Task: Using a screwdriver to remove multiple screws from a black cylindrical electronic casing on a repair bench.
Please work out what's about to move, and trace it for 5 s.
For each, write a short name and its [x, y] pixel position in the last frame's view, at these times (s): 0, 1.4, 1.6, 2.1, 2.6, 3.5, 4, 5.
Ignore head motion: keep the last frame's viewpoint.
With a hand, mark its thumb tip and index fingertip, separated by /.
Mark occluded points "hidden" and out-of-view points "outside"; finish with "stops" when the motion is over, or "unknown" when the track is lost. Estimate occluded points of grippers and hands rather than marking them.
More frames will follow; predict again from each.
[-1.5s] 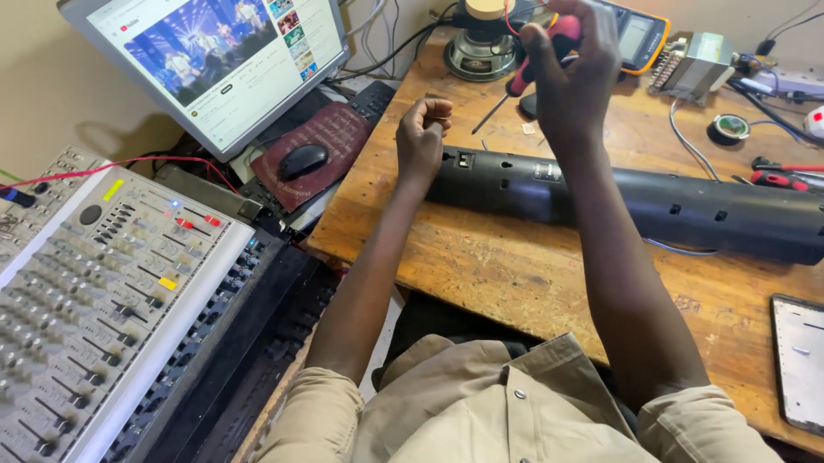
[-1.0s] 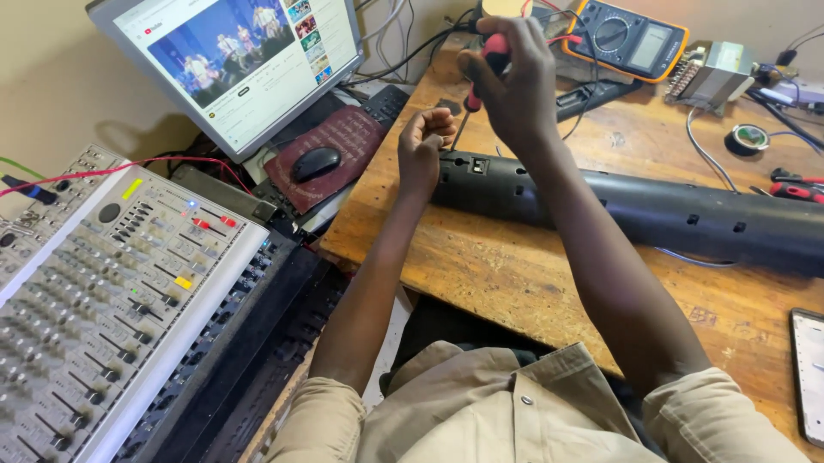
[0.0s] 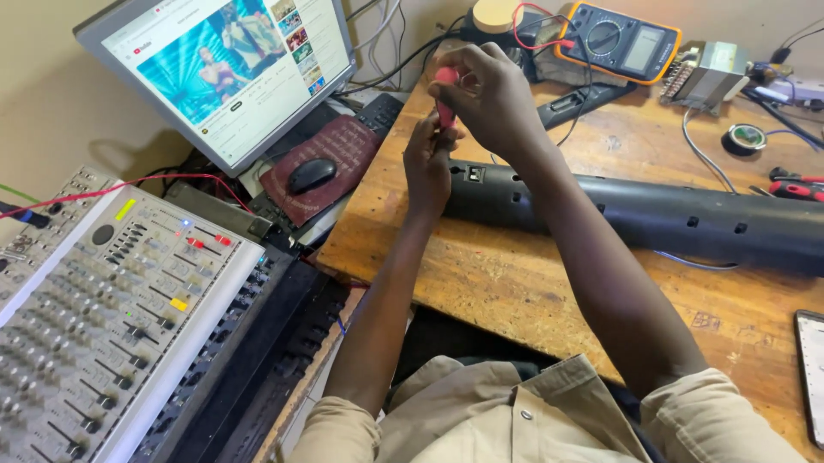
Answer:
pink and black screwdriver: [445, 111] [451, 113] [448, 118] [451, 116] [448, 115] [431, 115] [428, 107] [437, 111]
left hand: [449, 131]/[455, 123] [468, 122]/[446, 123] [455, 135]/[443, 127] [460, 131]/[446, 126] [451, 134]/[446, 110] [439, 124]/[434, 110] [436, 132]/[434, 109] [452, 131]/[434, 125]
right hand: [432, 89]/[440, 64] [439, 62]/[443, 62] [443, 68]/[443, 71] [450, 69]/[442, 71] [455, 71]/[430, 71] [413, 67]/[406, 76] [429, 63]/[417, 71] [412, 80]/[410, 71]

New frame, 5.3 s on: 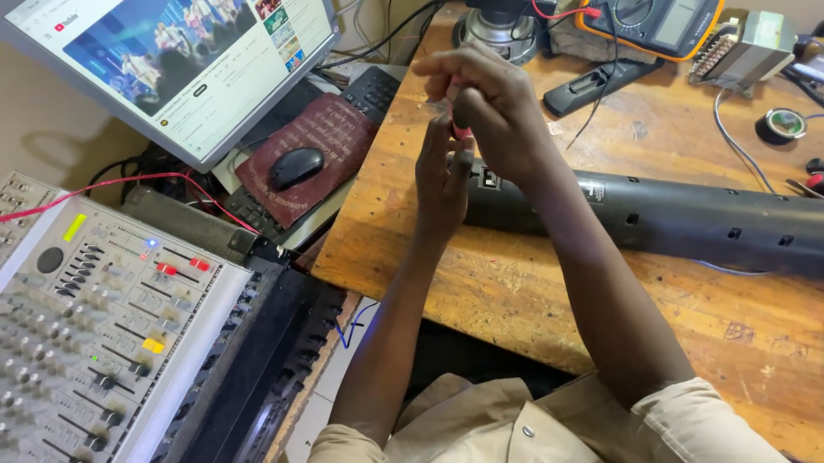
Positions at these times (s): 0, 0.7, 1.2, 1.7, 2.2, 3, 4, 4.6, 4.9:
pink and black screwdriver: [461, 126] [464, 114] [456, 114] [459, 119] [458, 114] [485, 89] [628, 94] [632, 115] [631, 108]
long black cylindrical casing: [657, 219] [657, 219] [657, 219] [657, 219] [657, 219] [682, 223] outside [802, 188] [802, 188]
left hand: [466, 139]/[470, 124] [461, 133]/[470, 123] [474, 133]/[449, 110] [477, 138]/[450, 115] [474, 131]/[449, 126] [494, 109]/[478, 93] [634, 124]/[616, 110] [645, 142]/[611, 130] [601, 130]/[611, 104]
right hand: [464, 93]/[420, 73] [468, 67]/[443, 54] [435, 79]/[438, 45] [433, 84]/[432, 58] [443, 86]/[428, 55] [659, 268]/[670, 184] [805, 250]/[794, 160] [688, 121]/[719, 61] [674, 65]/[653, 46]

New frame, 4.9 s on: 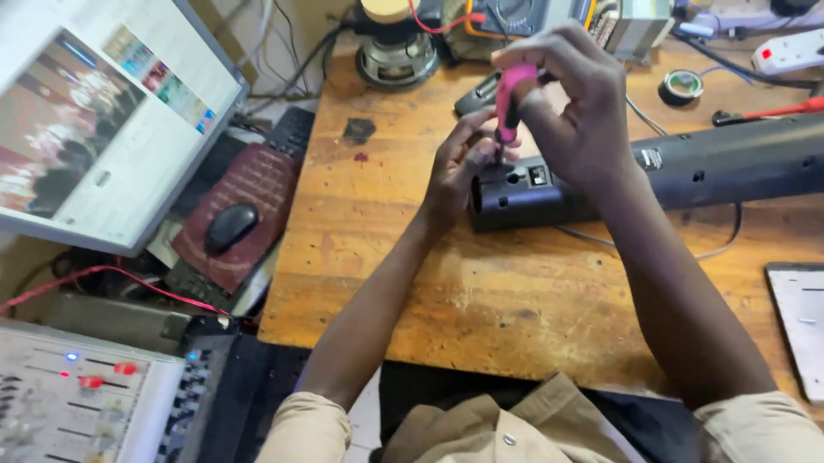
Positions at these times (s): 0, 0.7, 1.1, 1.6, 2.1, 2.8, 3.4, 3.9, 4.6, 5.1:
pink and black screwdriver: [507, 121] [513, 109] [508, 103] [509, 98] [554, 85] [528, 134] [525, 159] [508, 178] [515, 169] [524, 182]
left hand: [491, 143]/[499, 113] [518, 148]/[510, 138] [517, 143]/[493, 151] [526, 148]/[500, 114] [487, 140]/[499, 139] [492, 162]/[494, 160] [519, 191]/[538, 173] [502, 200]/[503, 193] [534, 189]/[517, 177] [528, 194]/[522, 176]
right hand: [523, 80]/[499, 64] [492, 78]/[475, 56] [495, 89]/[474, 51] [480, 103]/[482, 62] [545, 59]/outside [508, 139]/[508, 89] [522, 164]/[505, 122] [511, 123]/[500, 186] [507, 137]/[504, 131] [560, 160]/[506, 165]

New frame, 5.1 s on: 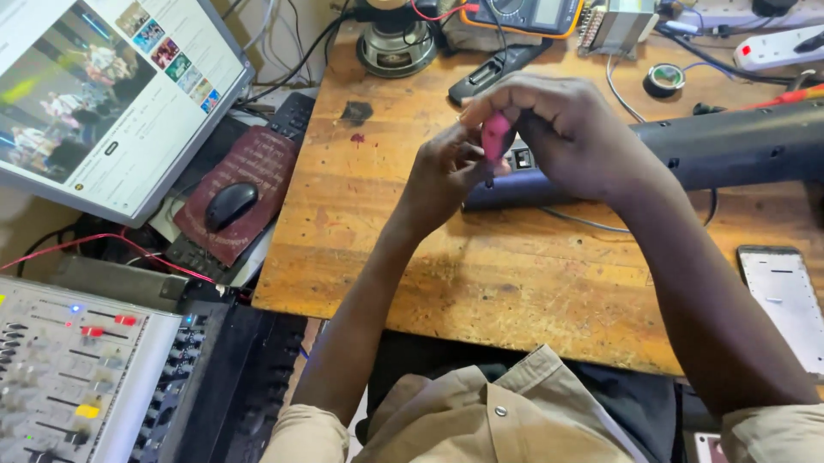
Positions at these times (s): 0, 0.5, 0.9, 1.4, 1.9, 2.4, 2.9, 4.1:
pink and black screwdriver: [493, 147] [496, 135] [503, 135] [490, 136] [500, 145] [505, 121] [502, 122] [482, 138]
left hand: [500, 163]/[496, 147] [512, 158]/[514, 141] [528, 152]/[512, 143] [510, 166]/[485, 129] [497, 161]/[509, 140] [533, 162]/[521, 109] [509, 151]/[504, 140] [532, 157]/[499, 119]
right hand: [520, 119]/[470, 122] [507, 121]/[477, 104] [475, 134]/[478, 117] [498, 132]/[473, 106] [519, 122]/[479, 129] [487, 121]/[485, 105] [480, 134]/[499, 98] [489, 126]/[486, 101]

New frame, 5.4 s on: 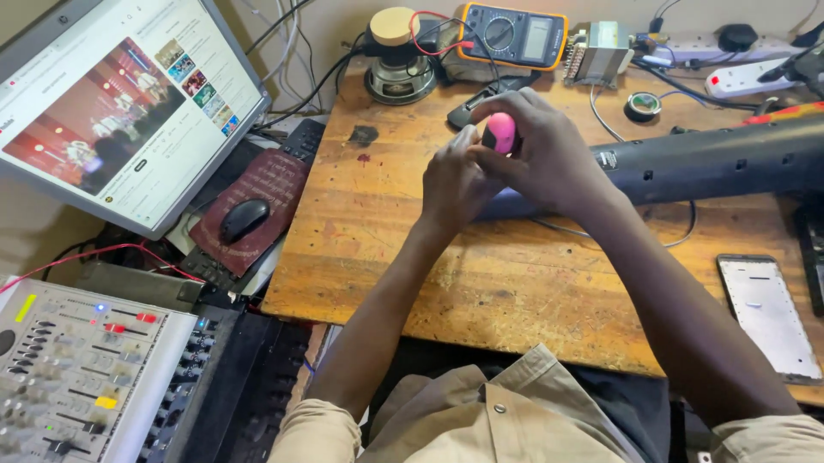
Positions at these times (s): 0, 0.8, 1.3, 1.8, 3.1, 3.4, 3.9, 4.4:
pink and black screwdriver: [497, 139] [586, 225] [574, 235] [597, 251] [636, 280] stops
long black cylindrical casing: [644, 170] [651, 152] [640, 151] [625, 151] [592, 154] [560, 178] stops
left hand: [503, 174]/[481, 157] [481, 218]/[470, 149] [466, 225]/[451, 157] [445, 215]/[432, 153] [385, 207]/[401, 146] [370, 174]/[371, 151] [360, 181]/[355, 151] [362, 179]/[359, 149]
right hand: [474, 154]/[472, 112] [571, 196]/[577, 170] [556, 209]/[580, 160] [579, 224]/[603, 201] [785, 137]/[792, 143] [775, 144]/[782, 170] [767, 190]/[787, 197] [759, 187]/[777, 190]

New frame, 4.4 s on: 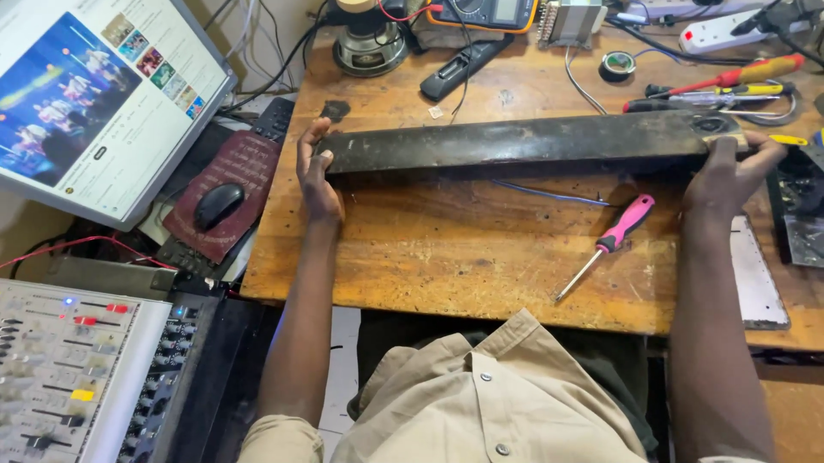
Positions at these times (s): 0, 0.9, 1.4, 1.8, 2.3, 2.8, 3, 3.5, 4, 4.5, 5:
long black cylindrical casing: [525, 145] [521, 147] [522, 147] [528, 112] [518, 76] [501, 72] [504, 72] [501, 81] stops
left hand: [328, 154]/[324, 122] [325, 160]/[322, 127] [326, 158]/[326, 131] [315, 118]/[303, 81] [320, 55]/[320, 49] [328, 64]/[329, 61] [328, 69]/[329, 63] [331, 87]/[318, 74] [342, 98]/[297, 74] [552, 188]/[560, 183] [448, 145]/[452, 139]
right hand: [728, 142]/[745, 143] [733, 144]/[743, 152] [739, 142]/[747, 154] [754, 88]/[766, 72] [710, 48]/[707, 56] [727, 71]/[719, 59] [640, 125]/[631, 112] [583, 158]/[588, 152] [589, 170]/[596, 162] [578, 197]/[585, 185] [523, 124]/[504, 126]

